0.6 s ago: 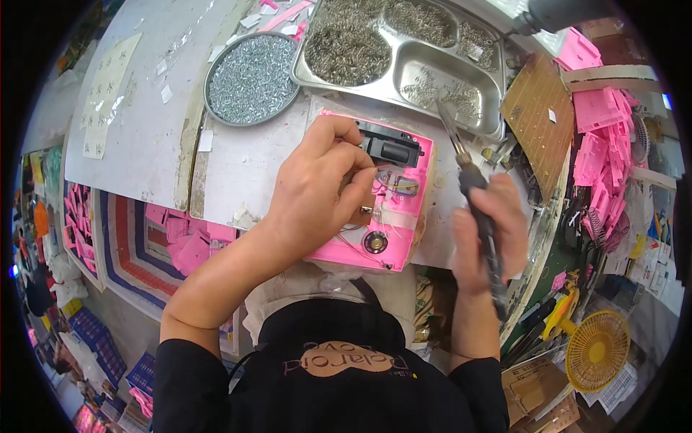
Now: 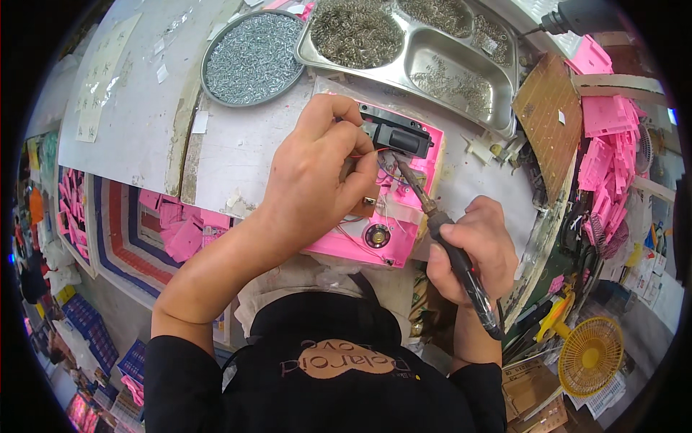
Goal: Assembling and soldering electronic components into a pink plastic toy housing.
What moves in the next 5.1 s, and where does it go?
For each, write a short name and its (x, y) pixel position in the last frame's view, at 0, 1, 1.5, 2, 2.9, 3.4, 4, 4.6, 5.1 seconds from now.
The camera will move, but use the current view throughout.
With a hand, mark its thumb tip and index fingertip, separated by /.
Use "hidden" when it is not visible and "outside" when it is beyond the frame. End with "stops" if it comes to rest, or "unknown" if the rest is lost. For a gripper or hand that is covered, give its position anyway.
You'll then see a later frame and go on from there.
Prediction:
black-handled soldering iron: (447, 236) (445, 234) (448, 231) (444, 224) (449, 226) (460, 235) (494, 238) (503, 246) (502, 253)
thin red wire: (365, 155) (371, 154) (369, 153) (371, 153) (377, 150) (372, 151) hidden hidden (348, 145)
left hand: (365, 156)/(362, 149) (368, 157)/(360, 150) (366, 161)/(361, 149) (367, 157)/(364, 146) (371, 155)/(366, 147) (369, 155)/(363, 150) (387, 179)/(390, 167) (391, 181)/(397, 171) (366, 224)/(392, 217)
right hand: (431, 239)/(446, 226) (431, 241)/(440, 235) (433, 235)/(444, 227) (430, 228)/(435, 216) (434, 229)/(447, 216) (445, 242)/(459, 229) (474, 247)/(497, 233) (486, 252)/(510, 239) (485, 259)/(509, 247)

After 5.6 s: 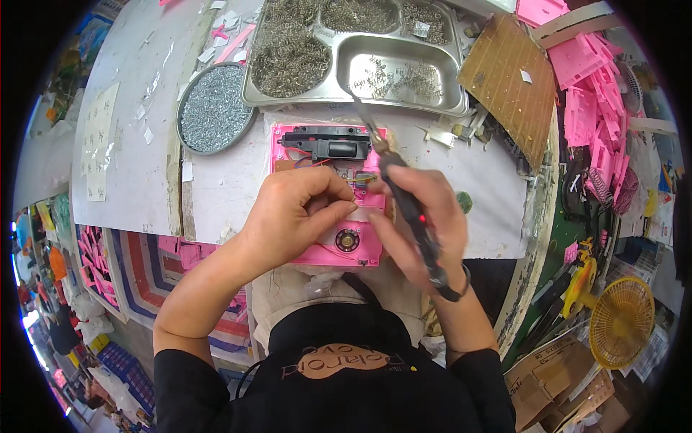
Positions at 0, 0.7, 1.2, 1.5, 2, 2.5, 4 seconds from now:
black-handled soldering iron: (400, 186) (441, 270) (423, 268) (420, 268) (442, 268) (428, 272) (615, 248)
left hand: (343, 207)/(341, 199) (340, 228)/(345, 220) (339, 227)/(345, 216) (340, 227)/(345, 216) (340, 231)/(344, 221) (336, 233)/(343, 225) (317, 231)/(330, 222)
right hand: (375, 213)/(389, 175) (434, 276)/(439, 260) (413, 272)/(413, 258) (411, 273)/(412, 257) (434, 275)/(441, 257) (418, 280)/(421, 262) (616, 235)/(617, 234)

